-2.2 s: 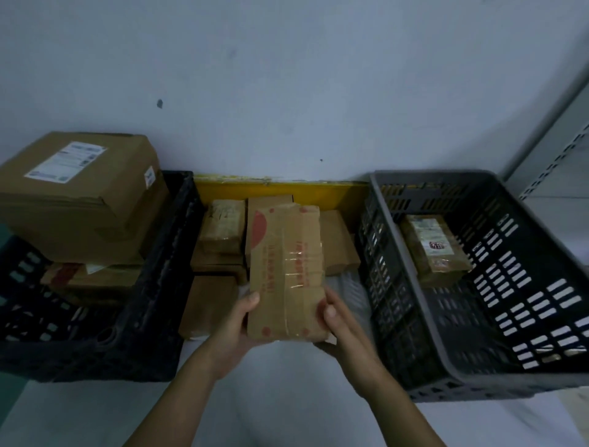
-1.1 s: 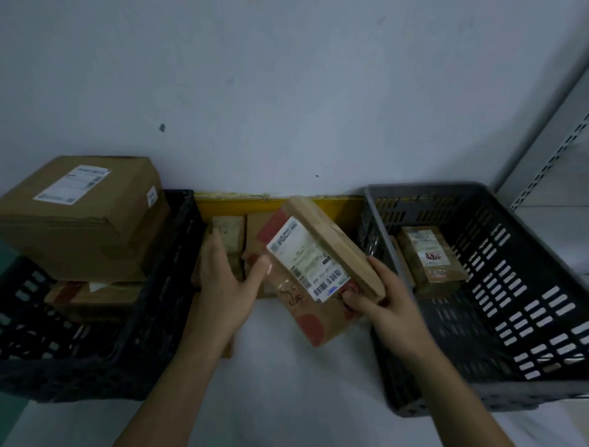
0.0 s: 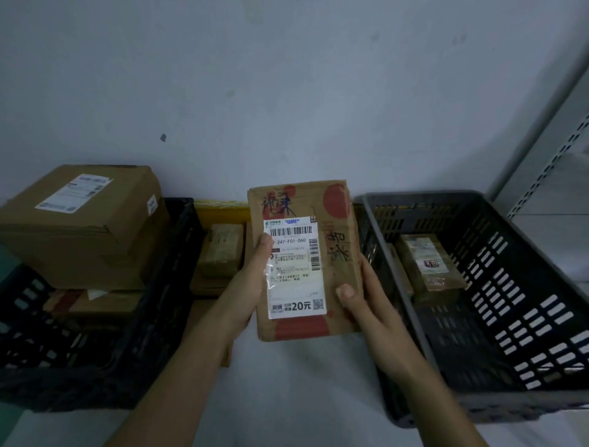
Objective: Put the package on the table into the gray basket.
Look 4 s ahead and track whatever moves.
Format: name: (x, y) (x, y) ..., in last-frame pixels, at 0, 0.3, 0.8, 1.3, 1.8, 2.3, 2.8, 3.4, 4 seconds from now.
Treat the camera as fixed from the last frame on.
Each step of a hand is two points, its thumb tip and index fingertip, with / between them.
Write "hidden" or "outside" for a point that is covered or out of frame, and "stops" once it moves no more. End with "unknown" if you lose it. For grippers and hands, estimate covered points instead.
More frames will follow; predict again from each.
cardboard box with red circles: (306, 261) (325, 265) (446, 256) (494, 310) (431, 346) (429, 346) (440, 342) stops
small box with blue-marked label: (201, 321) (201, 321) (201, 321) (201, 321) (201, 321) (201, 321) (201, 321) (201, 321) (215, 328)
left hand: (273, 239)/(297, 245) (289, 238)/(314, 244) (381, 238)/(392, 234) (422, 295)/(389, 268) (420, 296)/(388, 269) (425, 300)/(388, 270) (396, 291)/(356, 265) (250, 326)/(215, 304) (239, 350)/(217, 320)
right hand: (343, 288)/(354, 253) (363, 289)/(358, 263) (478, 273)/(488, 237) (495, 306)/(492, 286) (436, 357)/(429, 320) (435, 361)/(431, 307) (430, 303)/(433, 270) (284, 311)/(296, 278) (256, 345)/(271, 316)

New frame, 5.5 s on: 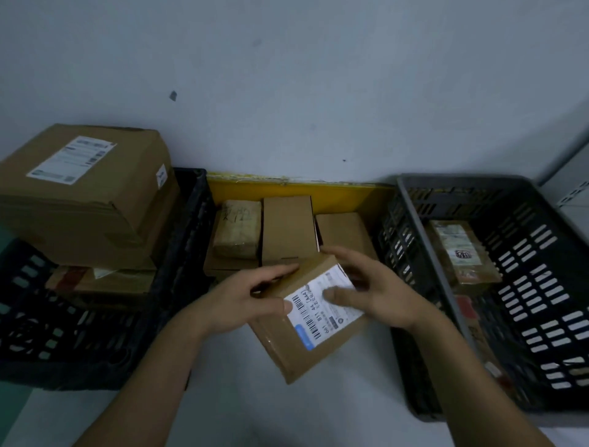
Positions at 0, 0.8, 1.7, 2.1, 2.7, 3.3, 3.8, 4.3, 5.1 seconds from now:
small box with blue-marked label: (308, 316) (322, 276) (556, 298) (499, 317) (500, 319) (505, 319) stops
left hand: (292, 306)/(297, 264) (299, 283)/(291, 242) (487, 302)/(454, 260) (478, 304)/(449, 265) (475, 304)/(443, 267) (451, 280)/(409, 252) (333, 276)/(314, 252) (315, 274)/(299, 247) (333, 232)/(331, 232)
right hand: (324, 294)/(324, 246) (353, 281)/(361, 260) (562, 292)/(562, 256) (502, 315)/(489, 289) (482, 336)/(483, 281) (482, 274)/(497, 254) (362, 245)/(380, 219) (321, 276)/(351, 256) (393, 253)/(353, 249)

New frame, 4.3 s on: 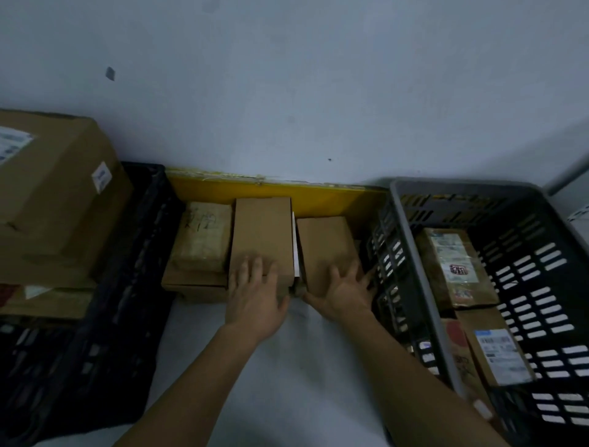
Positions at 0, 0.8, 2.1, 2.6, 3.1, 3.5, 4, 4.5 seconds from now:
plain flat box with white label: (329, 251) (336, 249) (348, 262) (502, 280) (429, 262) (414, 269) (403, 264) (408, 265)
left hand: (289, 293)/(273, 260) (309, 254)/(308, 250) (309, 248)/(313, 247) (440, 273)/(429, 242) (440, 303)/(414, 266) (436, 299)/(406, 261) (434, 299)/(406, 261) (441, 301)/(411, 259)
right hand: (297, 293)/(333, 267) (377, 284)/(331, 274) (391, 293)/(412, 260) (550, 313)/(556, 275) (453, 271)/(446, 257) (446, 277)/(434, 260) (404, 289)/(410, 279) (395, 296)/(401, 263)

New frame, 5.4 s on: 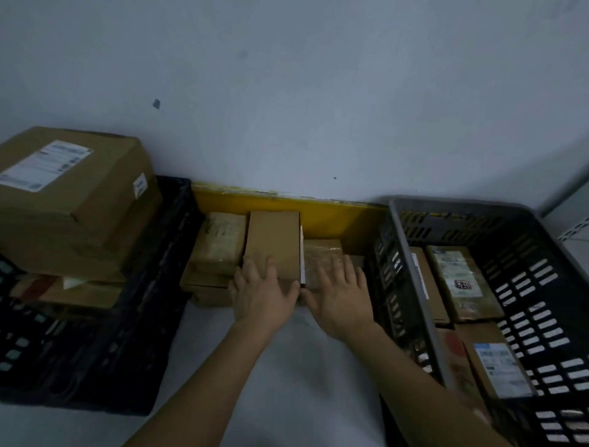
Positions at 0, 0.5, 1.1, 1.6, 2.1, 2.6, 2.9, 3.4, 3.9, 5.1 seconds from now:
flat box with red-outlined stickers: (273, 246) (272, 246) (288, 242) (295, 246) (330, 303) (329, 262) (367, 267) (491, 253) (407, 274) hidden
left hand: (298, 282)/(268, 257) (307, 281)/(270, 261) (250, 269)/(280, 269) (256, 274)/(254, 255) (308, 281)/(318, 253) (289, 260)/(296, 252) (326, 260)/(332, 256) (444, 303)/(411, 257) (442, 309)/(411, 264) (327, 283)/(296, 258)
right hand: (300, 288)/(319, 261) (304, 305)/(322, 286) (303, 275)/(309, 256) (313, 285)/(338, 253) (346, 278)/(348, 255) (359, 300)/(378, 263) (400, 302)/(421, 261) (524, 274)/(526, 251) (430, 292)/(425, 270) (387, 253)/(401, 225)

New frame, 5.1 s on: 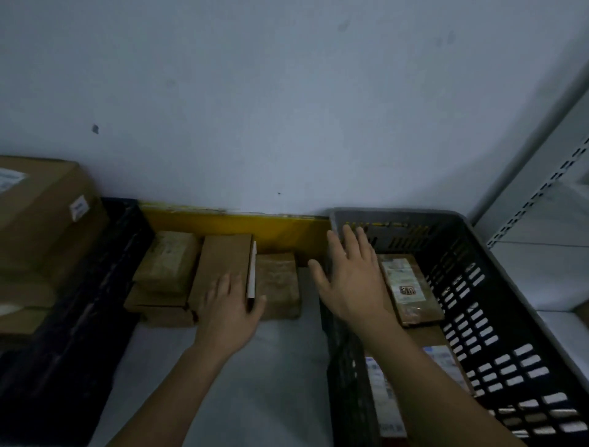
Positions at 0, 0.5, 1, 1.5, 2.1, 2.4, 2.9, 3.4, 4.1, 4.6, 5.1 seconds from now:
flat box with black handwriting: (224, 267) (224, 267) (223, 270) (216, 260) (189, 250) (184, 247) (169, 289) (193, 274) (230, 278) (438, 266) (364, 276)
left hand: (263, 296)/(237, 272) (214, 321)/(204, 291) (207, 330)/(210, 302) (193, 288)/(193, 275) (161, 284)/(177, 264) (157, 283)/(176, 265) (161, 247)/(161, 202) (160, 251)/(168, 246) (184, 245)/(211, 246) (353, 310)/(326, 255) (374, 325)/(340, 279)
right hand: (315, 263)/(333, 235) (231, 318)/(258, 293) (235, 304)/(243, 305) (234, 294)/(246, 282) (202, 303)/(239, 275) (203, 298)/(225, 269) (226, 273)/(232, 235) (240, 286)/(263, 255) (262, 326)/(282, 275) (473, 308)/(498, 264) (384, 292)/(388, 262)

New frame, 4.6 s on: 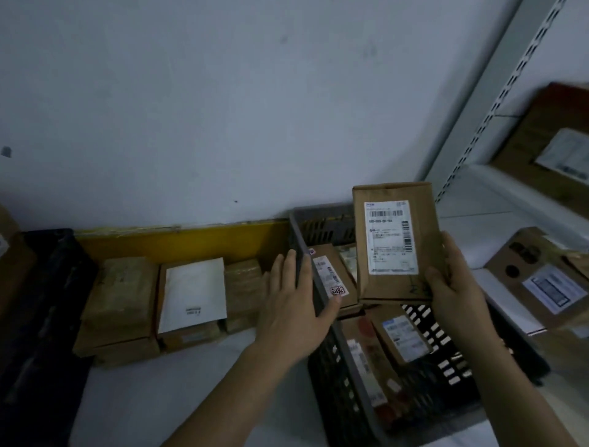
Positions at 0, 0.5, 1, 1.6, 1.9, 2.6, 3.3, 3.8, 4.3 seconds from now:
flat box with black handwriting: (398, 242) (331, 265) (323, 269) (339, 266) stops
white padded envelope: (193, 295) (193, 295) (193, 295) (193, 295) (193, 295) (199, 293) (173, 274) (186, 289) (186, 309)
left hand: (338, 294)/(303, 250) (352, 305)/(316, 270) (348, 305)/(315, 273) (233, 322)/(202, 301) (169, 335)/(141, 310) (170, 322)/(148, 288) (176, 272)/(187, 272) (150, 296)/(163, 285) (141, 280)/(119, 251)
right hand: (430, 270)/(441, 232) (351, 275)/(349, 249) (329, 287)/(336, 265) (279, 262)/(292, 235) (207, 320)/(230, 286) (203, 318)/(222, 294) (199, 301)/(198, 285) (209, 315)/(225, 295) (236, 307)/(227, 277)

